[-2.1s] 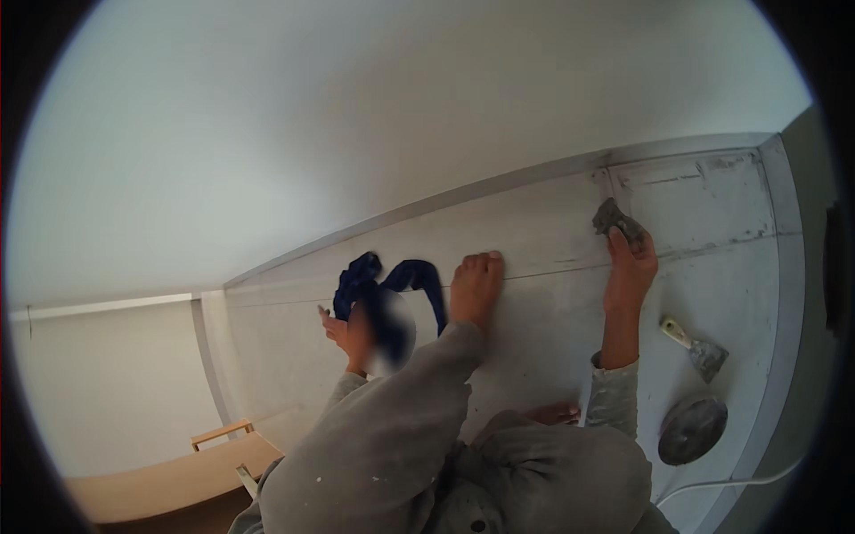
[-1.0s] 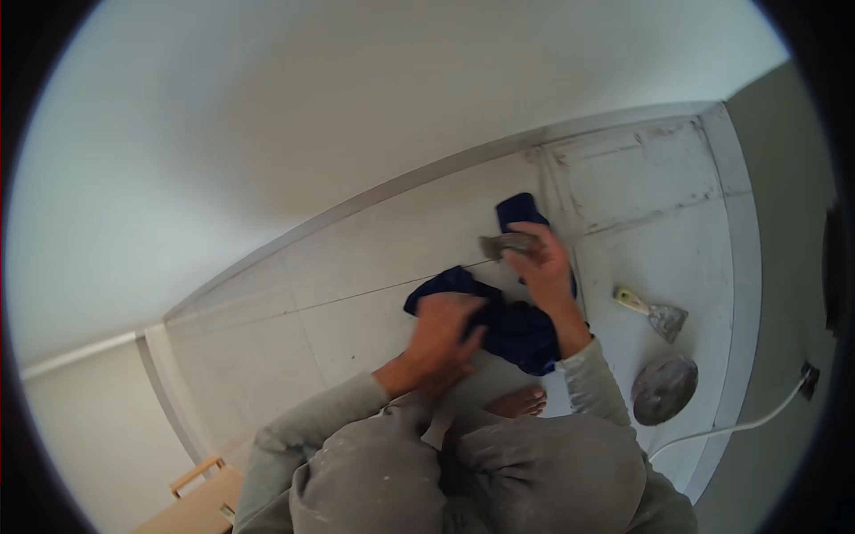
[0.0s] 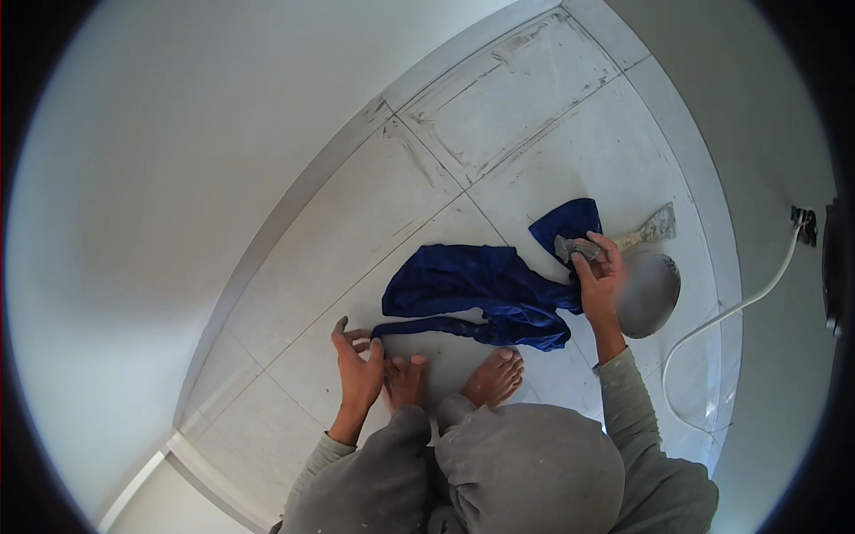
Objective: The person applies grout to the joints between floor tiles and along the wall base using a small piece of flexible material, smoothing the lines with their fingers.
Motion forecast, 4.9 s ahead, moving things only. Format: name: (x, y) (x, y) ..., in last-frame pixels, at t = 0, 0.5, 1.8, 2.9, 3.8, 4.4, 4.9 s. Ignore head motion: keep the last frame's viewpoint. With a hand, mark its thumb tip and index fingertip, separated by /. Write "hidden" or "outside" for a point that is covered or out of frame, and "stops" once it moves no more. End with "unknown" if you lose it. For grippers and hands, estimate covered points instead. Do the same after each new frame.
dark blue cloth: (492, 287) (509, 284) (525, 283) stops
small grey grout spreader pad: (576, 250) (552, 238) (456, 202) (519, 452) (476, 191) (463, 174) (389, 246)
round grout bowl: (647, 294) (647, 294) (647, 294) (587, 374) (443, 410) stops
left hand: (378, 339)/(346, 315) (464, 311)/(461, 263) (357, 216)/(353, 189) (563, 328)/(580, 298) (351, 290)/(354, 264) (351, 208)/(356, 187) (329, 234)/(330, 210)
right hand: (576, 256)/(589, 233) (558, 244)/(569, 219) (448, 229)/(448, 209) (513, 461)/(532, 444) (485, 208)/(486, 195) (472, 191)/(472, 175) (401, 266)/(393, 248)

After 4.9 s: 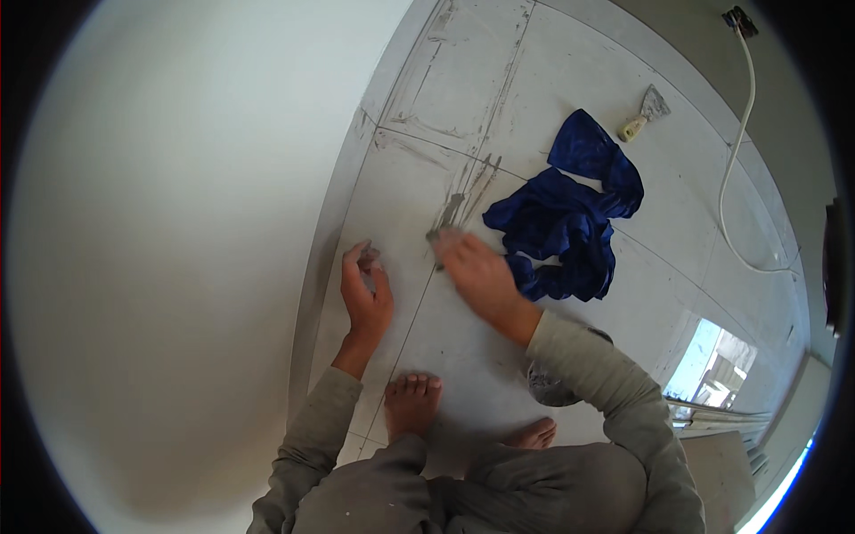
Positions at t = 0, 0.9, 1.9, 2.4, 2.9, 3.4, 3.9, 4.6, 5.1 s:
small grey grout spreader pad: (438, 243) (470, 159) (481, 162) (456, 200) (446, 218) (417, 263) (397, 333) (417, 346) (403, 378)
left hand: (374, 266)/(364, 244) (345, 376)/(337, 356) (342, 378)/(331, 359) (338, 378)/(327, 360) (339, 376)/(328, 358) (341, 381)/(331, 363) (335, 387)/(323, 368) (340, 392)/(331, 376) (336, 401)/(326, 386)
right hand: (458, 256)/(442, 243) (477, 188)/(466, 171) (481, 184)/(466, 169) (462, 226)/(451, 206) (454, 254)/(439, 236) (442, 277)/(422, 262) (422, 332)/(406, 320) (436, 348)/(411, 342) (424, 391)/(404, 381)

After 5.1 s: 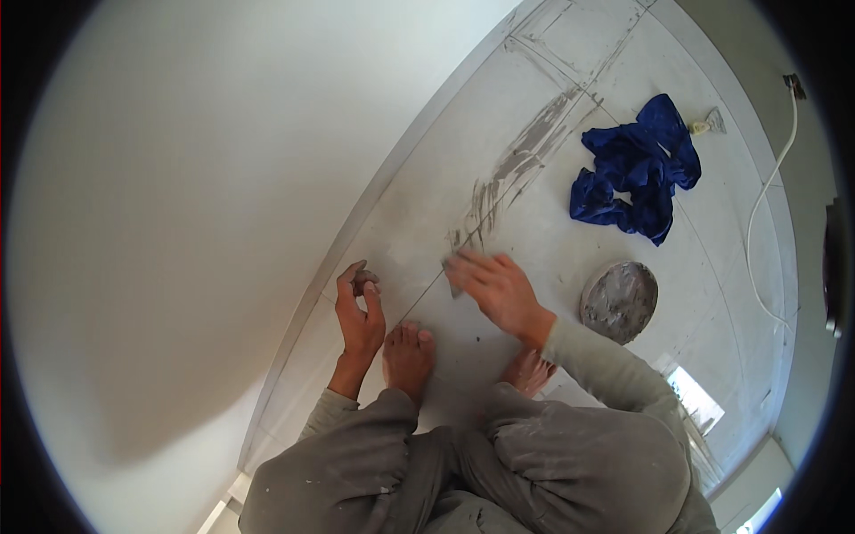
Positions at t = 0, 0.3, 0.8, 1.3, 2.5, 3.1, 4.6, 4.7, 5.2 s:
small grey grout spreader pad: (456, 272) (443, 298) (414, 296) (406, 345) (418, 305) (509, 199) (553, 106) (524, 155) (543, 117)
left hand: (370, 283)/(364, 261) (356, 297)/(349, 275) (348, 319)/(340, 299) (348, 322)/(340, 303) (352, 315)/(344, 296) (353, 310)/(347, 290) (348, 304)/(343, 282) (351, 306)/(346, 284) (354, 307)/(349, 284)
right hand: (474, 292)/(456, 276) (462, 314)/(444, 298) (435, 323)/(417, 311) (415, 355)/(404, 344) (435, 322)/(419, 311) (517, 218)/(506, 199) (563, 123)/(557, 108) (534, 176)/(525, 156) (548, 138)/(539, 119)

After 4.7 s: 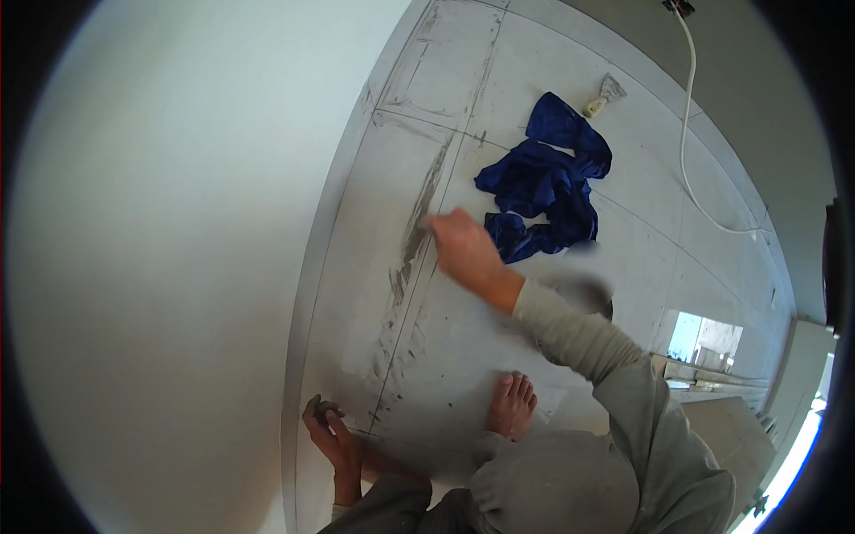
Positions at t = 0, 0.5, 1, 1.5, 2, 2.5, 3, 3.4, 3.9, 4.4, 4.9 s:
small grey grout spreader pad: (427, 224) (431, 181) (383, 353) (453, 132) (422, 281) (379, 409) (370, 438) (399, 449) (394, 444) (362, 420) (408, 434)
left hand: (328, 413)/(316, 395) (331, 412)/(318, 394) (334, 412)/(322, 393) (334, 411)/(323, 393) (331, 410)/(320, 392) (328, 416)/(317, 399) (329, 422)/(318, 405) (325, 430)/(315, 414) stops
right hand: (444, 240)/(429, 224) (443, 199)/(428, 185) (406, 359)/(384, 348) (460, 146)/(449, 136) (441, 294)/(421, 280) (403, 397)/(379, 387) (393, 437)/(377, 434) (412, 446)/(395, 442) (416, 452)/(403, 448) (382, 422)/(363, 423) (423, 432)/(406, 430)

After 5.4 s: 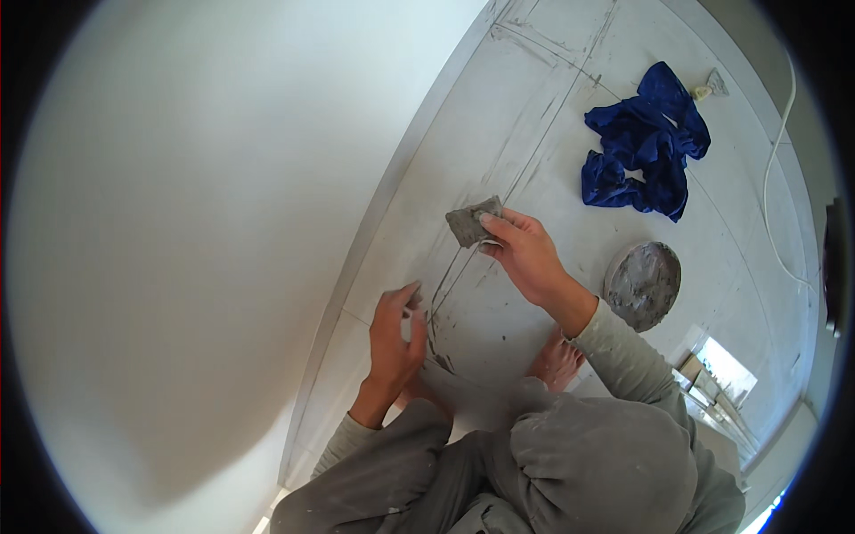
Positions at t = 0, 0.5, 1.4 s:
small grey grout spreader pad: (473, 222) (485, 236) (601, 180)
left hand: (415, 311)/(410, 283) (468, 269)/(462, 221) (540, 177)/(534, 155)
right hand: (486, 215)/(468, 217) (497, 230)/(478, 232) (618, 185)/(600, 171)

